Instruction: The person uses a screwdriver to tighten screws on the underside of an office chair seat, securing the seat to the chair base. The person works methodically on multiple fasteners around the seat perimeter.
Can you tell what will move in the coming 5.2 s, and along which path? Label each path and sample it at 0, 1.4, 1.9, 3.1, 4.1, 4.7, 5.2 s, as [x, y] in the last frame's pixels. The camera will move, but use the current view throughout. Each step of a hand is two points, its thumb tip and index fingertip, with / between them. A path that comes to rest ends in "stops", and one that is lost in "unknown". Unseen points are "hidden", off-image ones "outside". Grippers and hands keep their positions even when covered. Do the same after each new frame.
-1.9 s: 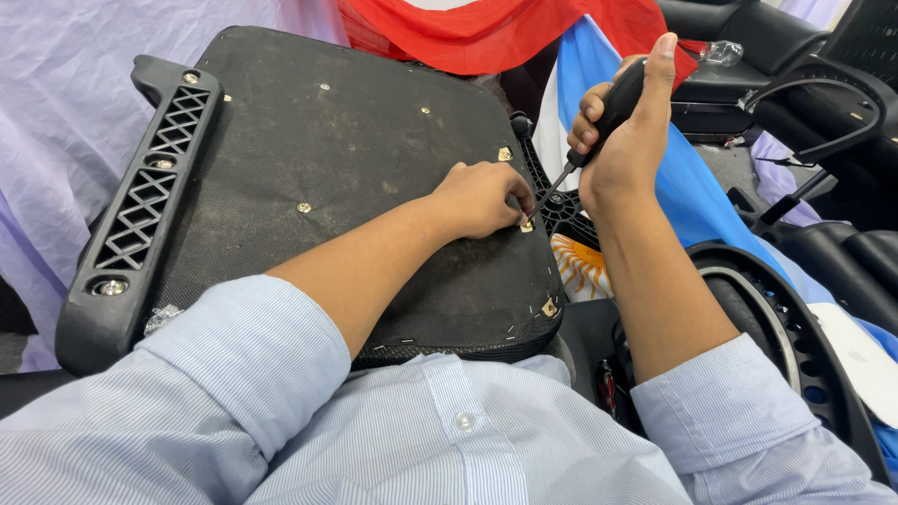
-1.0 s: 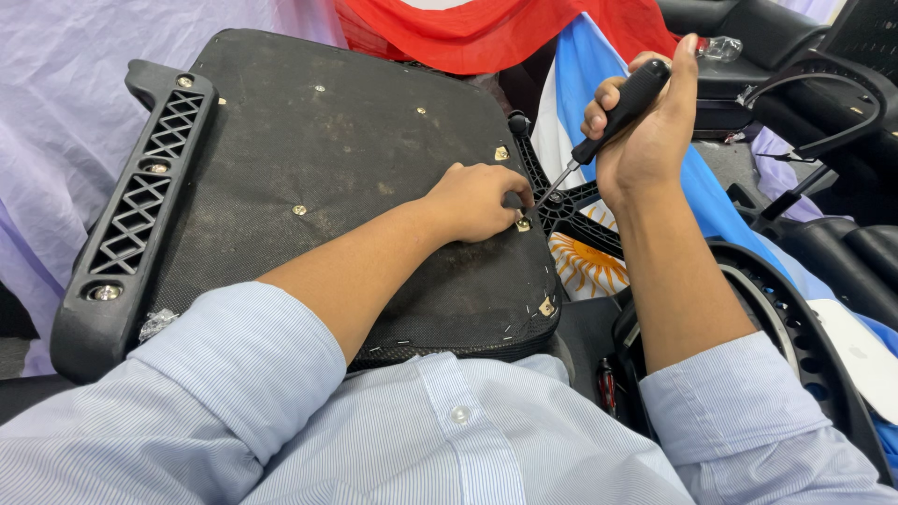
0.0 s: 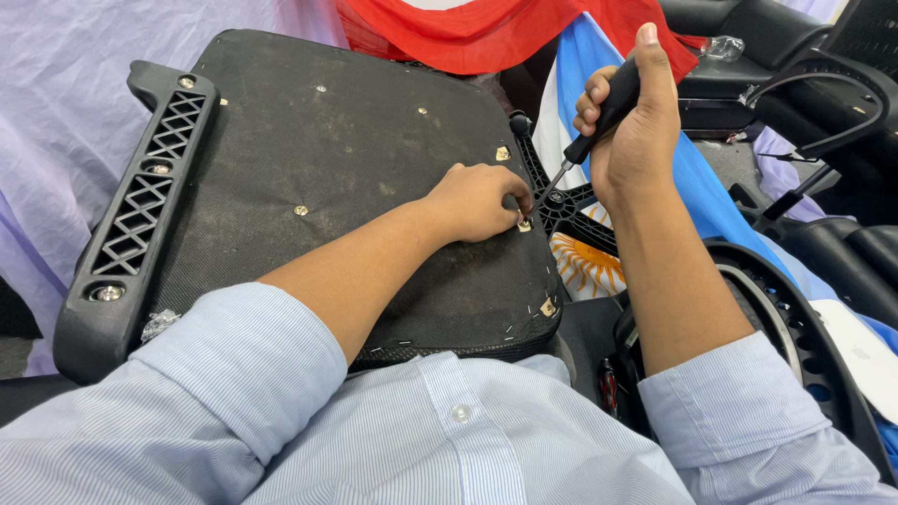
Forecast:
left hand: [512, 216]/[523, 213] [517, 223]/[520, 217] [514, 223]/[518, 219] [508, 215]/[522, 215] [509, 217]/[522, 215] [509, 218]/[520, 217] [503, 207]/[502, 177]
right hand: [661, 25]/[621, 72] [655, 24]/[609, 63] [657, 28]/[626, 50] [689, 50]/[638, 53] [663, 39]/[631, 72] [673, 48]/[611, 32] [670, 50]/[623, 76]

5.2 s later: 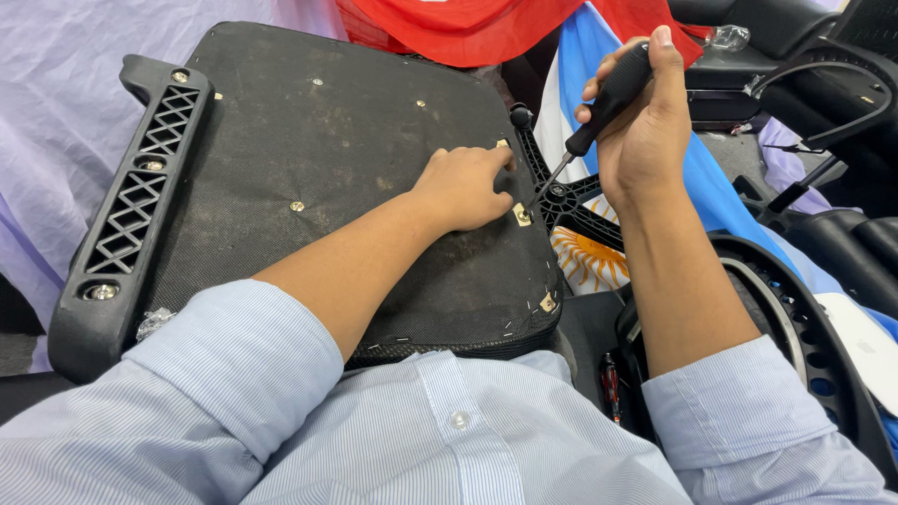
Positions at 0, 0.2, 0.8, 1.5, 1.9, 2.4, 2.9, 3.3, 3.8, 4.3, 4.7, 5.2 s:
left hand: [504, 202]/[504, 171] [500, 199]/[497, 182] [499, 195]/[499, 183] [507, 134]/[512, 157] [553, 125]/[558, 115] [567, 120]/[571, 102] [667, 54]/[684, 63] [660, 44]/[678, 48] [659, 50]/[676, 49] [645, 48]/[665, 53] [648, 49]/[666, 49] [650, 50]/[635, 45]
right hand: [675, 40]/[627, 67] [683, 36]/[614, 53] [695, 51]/[619, 77] [616, 134]/[564, 140] [600, 137]/[558, 138] [567, 144]/[551, 157] [557, 154]/[543, 169] [557, 145]/[557, 151] [560, 149]/[550, 152] [570, 157]/[548, 168] [584, 186]/[587, 190] [501, 239]/[554, 245]

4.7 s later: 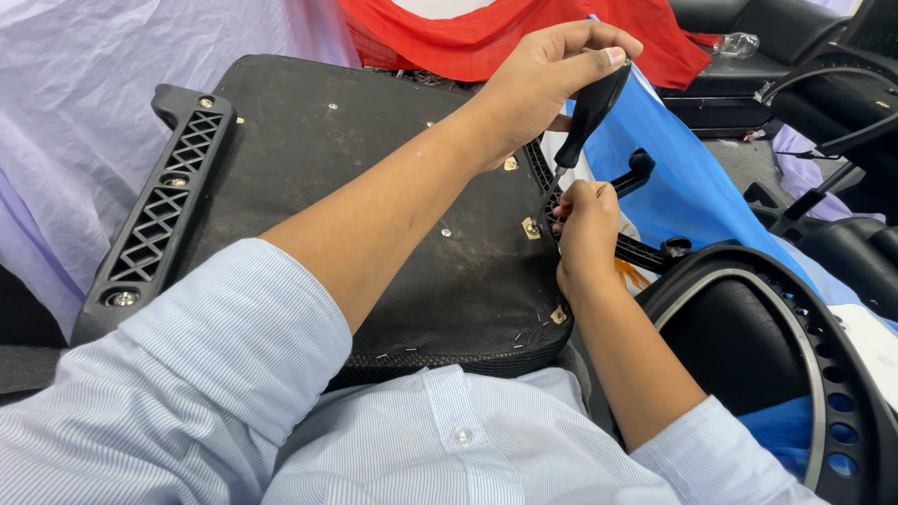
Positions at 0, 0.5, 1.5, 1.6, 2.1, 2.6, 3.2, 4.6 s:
black-handled screwdriver: [575, 140] [563, 137] [567, 147] [578, 150] [594, 124] [599, 112] [587, 119] [577, 132]
left hand: [619, 54]/[640, 53] [624, 54]/[610, 50] [622, 62]/[621, 89] [648, 80]/[631, 92] [676, 62]/[651, 90] [660, 67]/[621, 91] [621, 38]/[620, 79] [632, 45]/[613, 91]
right hand: [574, 191]/[578, 195] [491, 248]/[546, 252] [501, 241]/[548, 247] stops

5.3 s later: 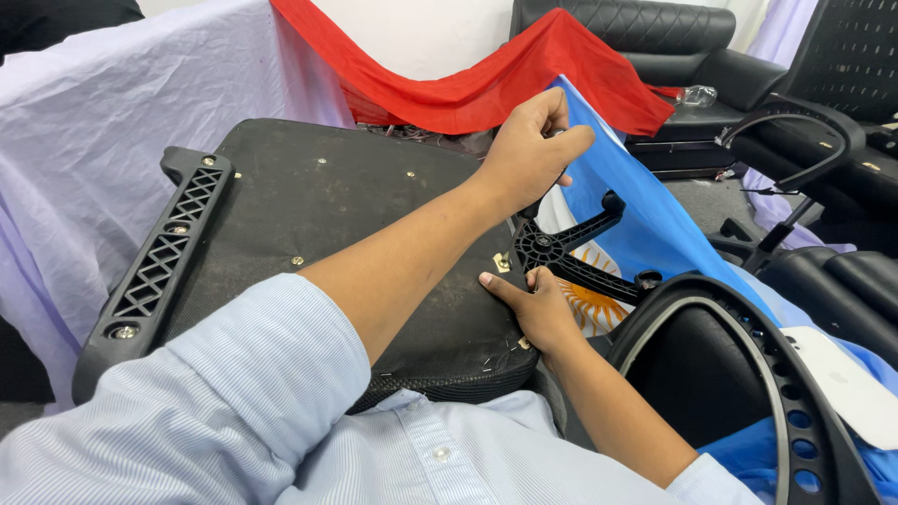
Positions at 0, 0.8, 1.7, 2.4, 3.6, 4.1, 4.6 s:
black-handled screwdriver: [536, 182] [526, 182] [519, 183] [517, 184] [539, 189] [534, 192] [527, 181]
left hand: [592, 129]/[562, 140] [556, 107]/[546, 142] [540, 101]/[547, 138] [578, 99]/[552, 131] [576, 107]/[572, 144] [585, 117]/[574, 149] [568, 112]/[542, 135]

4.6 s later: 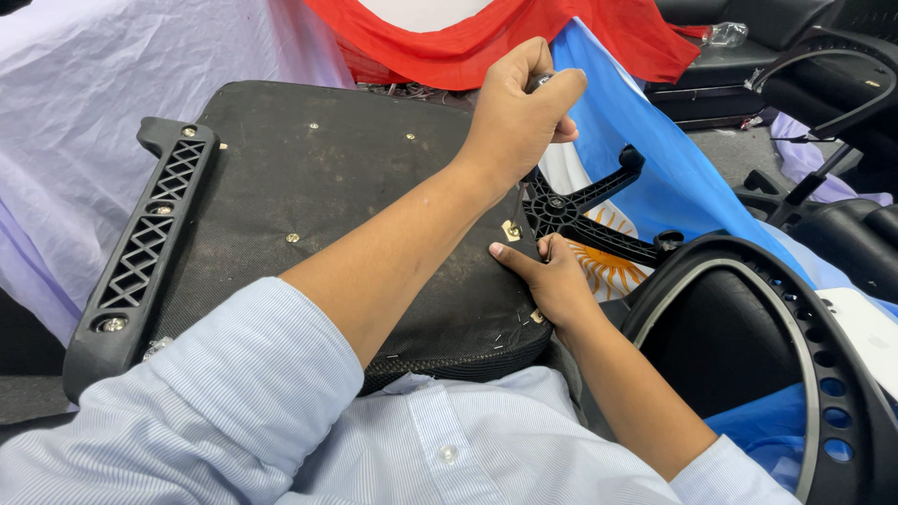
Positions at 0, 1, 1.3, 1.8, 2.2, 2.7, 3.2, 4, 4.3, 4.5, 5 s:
left hand: [578, 67]/[549, 94] [602, 52]/[585, 94] [586, 33]/[583, 93] [611, 52]/[601, 91] [598, 44]/[590, 87] [598, 47]/[590, 84] [619, 53]/[597, 101] [602, 48]/[588, 92] [578, 53]/[571, 80] [586, 29]/[572, 90] [615, 46]/[592, 77]

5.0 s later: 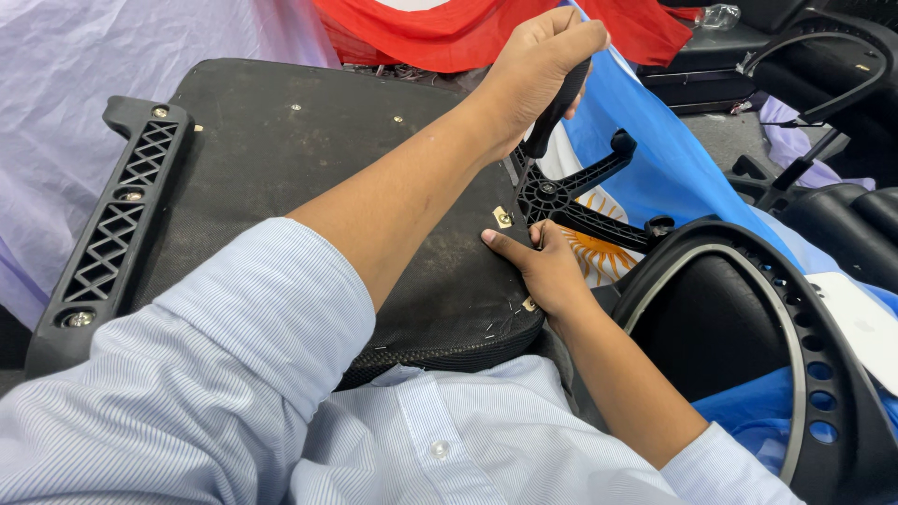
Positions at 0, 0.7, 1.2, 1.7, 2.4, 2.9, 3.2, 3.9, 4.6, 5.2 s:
left hand: [607, 26]/[584, 59] [590, 5]/[573, 79] [595, 9]/[576, 87] [605, 24]/[584, 75] [612, 26]/[601, 75] [593, 35]/[572, 63] [586, 22]/[583, 81] [586, 23]/[580, 84] [588, 18]/[582, 84] [584, 35]/[564, 67]
right hand: [486, 233]/[530, 244] [498, 224]/[532, 242] [515, 223]/[526, 247] stops

